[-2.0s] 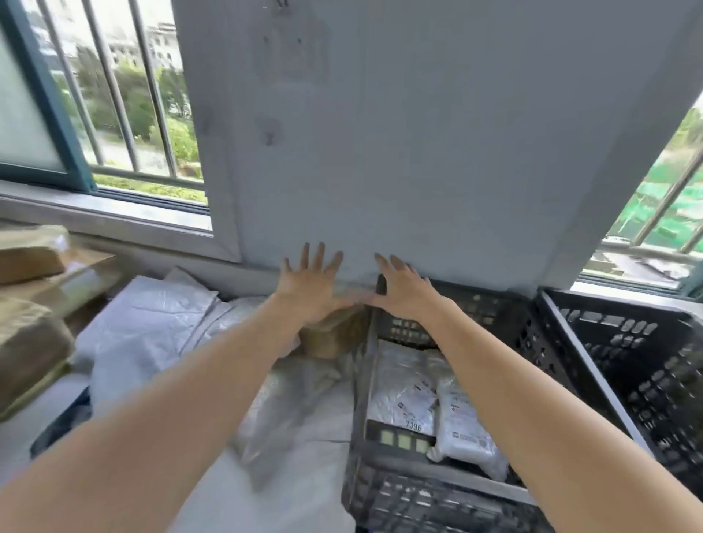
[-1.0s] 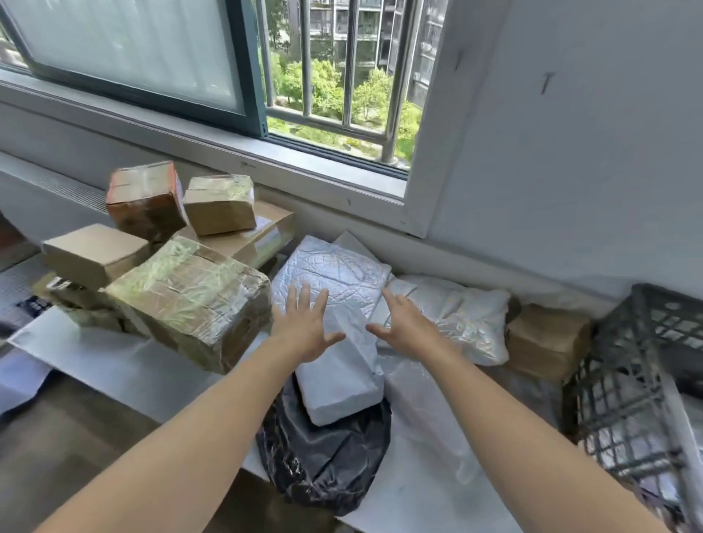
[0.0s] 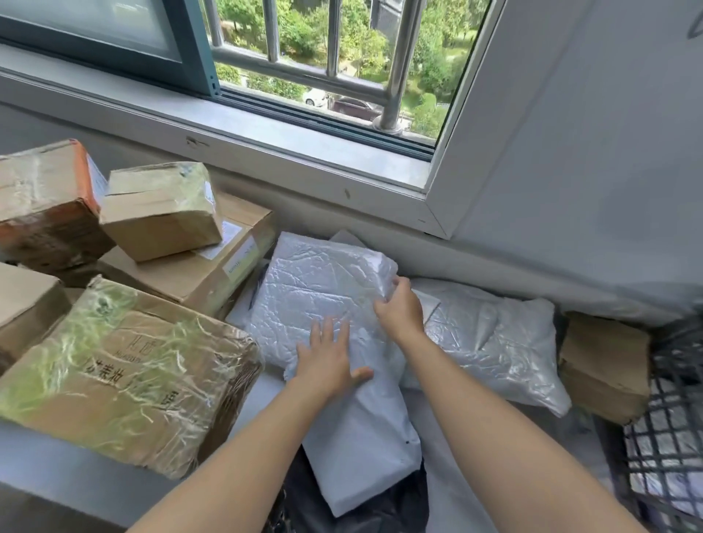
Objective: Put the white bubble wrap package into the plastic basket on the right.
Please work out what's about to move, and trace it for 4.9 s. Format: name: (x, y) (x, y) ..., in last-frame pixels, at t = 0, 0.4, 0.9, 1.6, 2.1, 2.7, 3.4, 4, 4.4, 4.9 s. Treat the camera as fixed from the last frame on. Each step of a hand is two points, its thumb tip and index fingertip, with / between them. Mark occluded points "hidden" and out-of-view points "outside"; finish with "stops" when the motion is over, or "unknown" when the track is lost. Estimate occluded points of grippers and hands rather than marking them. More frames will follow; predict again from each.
large white bubble mailer: (321, 295) (323, 244) (366, 304) (419, 313) (440, 277) (516, 125) hidden hidden hidden hidden
left hand: (373, 366)/(343, 313) (419, 297)/(353, 232) (349, 291)/(386, 277) (363, 245)/(360, 227) (384, 250)/(368, 223) (378, 115)/(346, 43) (477, 215)/(449, 151) unknown
right hand: (378, 300)/(392, 283) (396, 227)/(405, 210) (398, 228)/(429, 175) (487, 219)/(493, 245) (557, 200)/(545, 214) (607, 170)/outside outside unknown

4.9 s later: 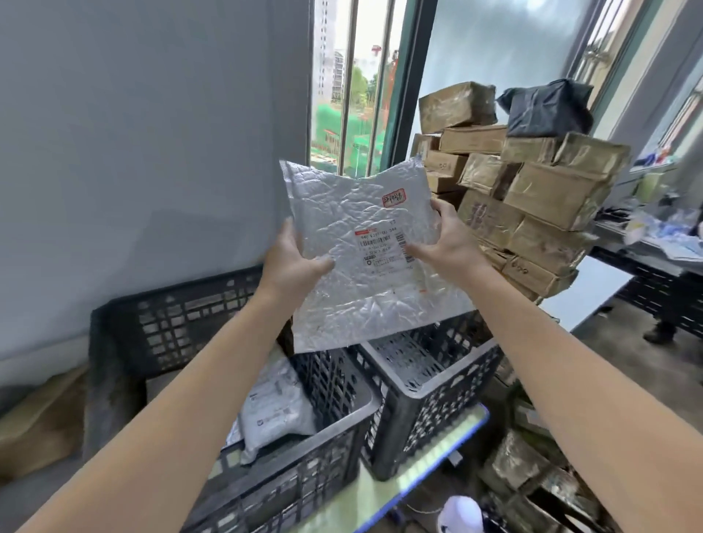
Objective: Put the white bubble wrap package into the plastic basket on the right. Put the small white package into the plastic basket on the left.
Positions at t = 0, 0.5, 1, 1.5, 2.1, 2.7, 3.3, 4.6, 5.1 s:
large white bubble mailer: (371, 258) (418, 284) (416, 351) (412, 372) (412, 369) (413, 355) hidden hidden hidden
left hand: (337, 259)/(303, 217) (369, 300)/(359, 254) (389, 374)/(366, 371) (391, 390)/(362, 360) (380, 382)/(357, 336) (344, 267)/(319, 232) outside outside outside
right hand: (398, 246)/(426, 204) (414, 289)/(401, 260) (421, 348)/(410, 340) (409, 370)/(380, 349) (404, 368)/(373, 333) (357, 263)/(353, 231) (73, 448)/(60, 349) outside outside

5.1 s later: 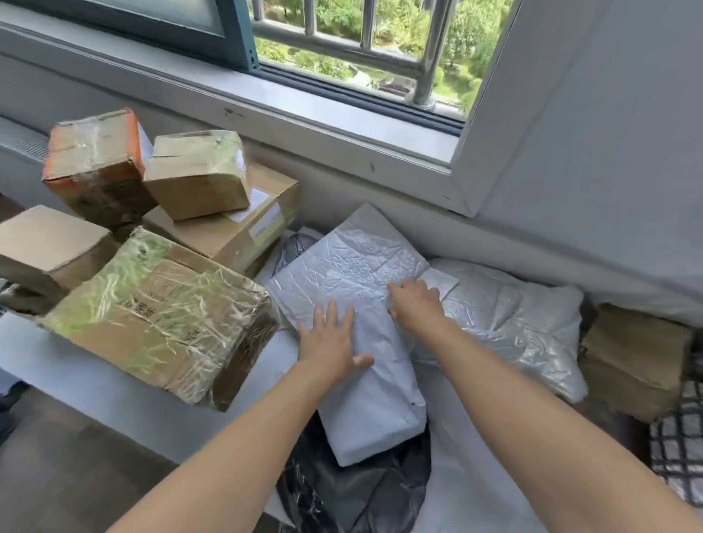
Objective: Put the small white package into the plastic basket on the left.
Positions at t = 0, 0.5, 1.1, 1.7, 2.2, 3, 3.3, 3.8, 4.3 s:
small white package with blue stamp: (368, 267) (373, 247) (418, 255) (434, 264) (454, 234) (472, 182) (526, 223) outside outside
left hand: (372, 353)/(348, 300) (365, 349)/(343, 298) (387, 255)/(393, 252) (408, 210)/(404, 206) (413, 198)/(407, 162) (408, 129)/(395, 47) (477, 173)/(477, 109) outside outside
right hand: (397, 303)/(394, 287) (436, 254)/(429, 255) (456, 230)/(455, 251) (484, 229)/(488, 236) (529, 183)/(553, 175) (580, 117)/(612, 123) (622, 186)/(643, 191) outside outside

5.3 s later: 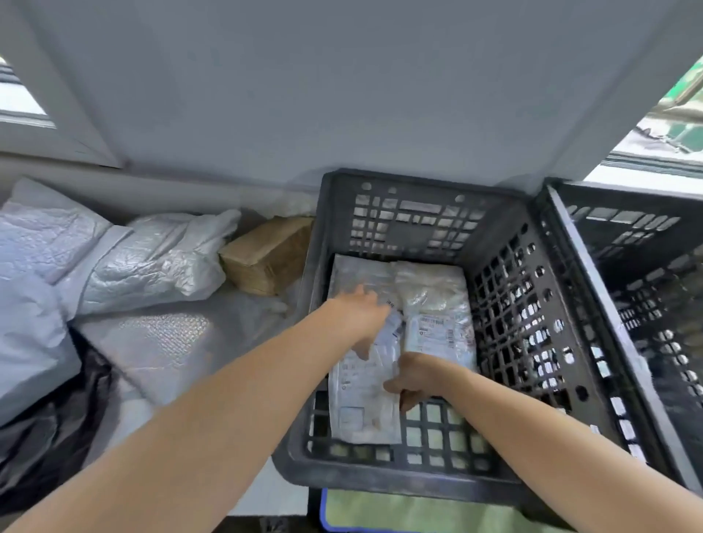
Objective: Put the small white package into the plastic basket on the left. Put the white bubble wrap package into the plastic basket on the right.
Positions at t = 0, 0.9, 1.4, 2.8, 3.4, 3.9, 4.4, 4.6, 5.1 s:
small white package with blue stamp: (366, 379) (361, 403) (355, 403) hidden hidden hidden hidden hidden hidden
medium white bubble mailer with handwriting: (90, 264) (90, 264) (90, 264) (90, 264) (90, 264) (90, 264) (90, 264) (70, 264) outside
left hand: (365, 352)/(380, 306) (344, 428)/(355, 382) (338, 425)/(346, 384) outside outside outside (36, 293)/(27, 263) (48, 299)/(42, 271) (35, 270)/(13, 220)
right hand: (392, 387)/(400, 395) (384, 423)/(367, 357) (369, 423)/(359, 359) (7, 336)/(28, 240) outside (9, 297)/(44, 252) (92, 255)/(119, 224) (85, 235)/(100, 233) (36, 147)/(44, 134)

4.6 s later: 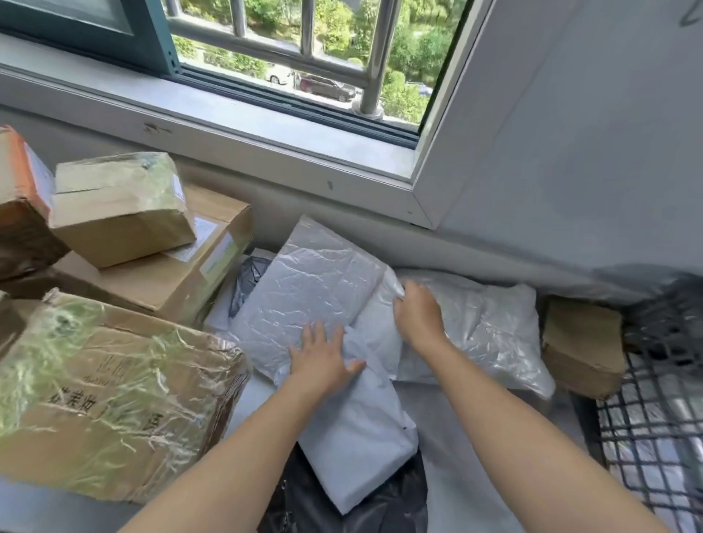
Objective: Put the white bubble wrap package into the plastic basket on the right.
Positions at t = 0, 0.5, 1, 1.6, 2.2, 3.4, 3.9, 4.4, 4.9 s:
medium white bubble mailer with handwriting: (380, 324) (417, 268) (483, 261) (434, 298) (478, 300) (420, 274) (578, 370) outside hidden
left hand: (361, 358)/(335, 321) (392, 341)/(362, 281) (416, 283)/(426, 273) (384, 254)/(373, 278) (416, 304)/(401, 261) (346, 288)/(319, 247) (487, 360)/(475, 329) outside outside
right hand: (400, 297)/(405, 294) (478, 238)/(473, 221) (537, 240)/(529, 228) (490, 258)/(509, 240) (539, 251)/(595, 211) (482, 296)/(589, 187) (655, 380)/outside outside outside

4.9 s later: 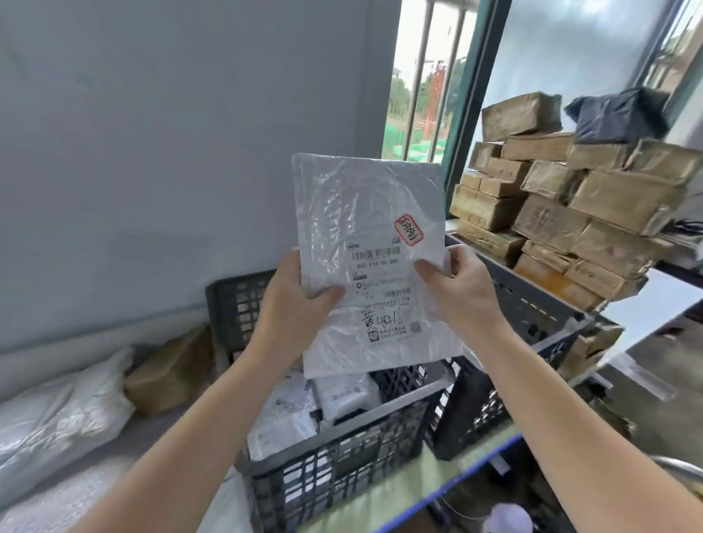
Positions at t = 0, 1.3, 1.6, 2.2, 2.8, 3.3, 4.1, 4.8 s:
medium white bubble mailer with handwriting: (373, 266) (462, 369) (454, 373) (451, 380) (455, 375) (444, 349) (429, 324) (422, 329)
left hand: (346, 283)/(327, 257) (452, 373)/(432, 369) (443, 359)/(431, 348) (441, 368)/(431, 363) (448, 360)/(437, 357) (435, 341)/(428, 336) (423, 335)/(407, 315) (426, 338)/(404, 322)
right hand: (415, 259)/(431, 262) (470, 350)/(470, 352) (453, 357)/(426, 333) (442, 364)/(424, 340) (454, 339)/(447, 336) (440, 315)/(436, 316) (430, 323)/(426, 309) (416, 329)/(412, 312)

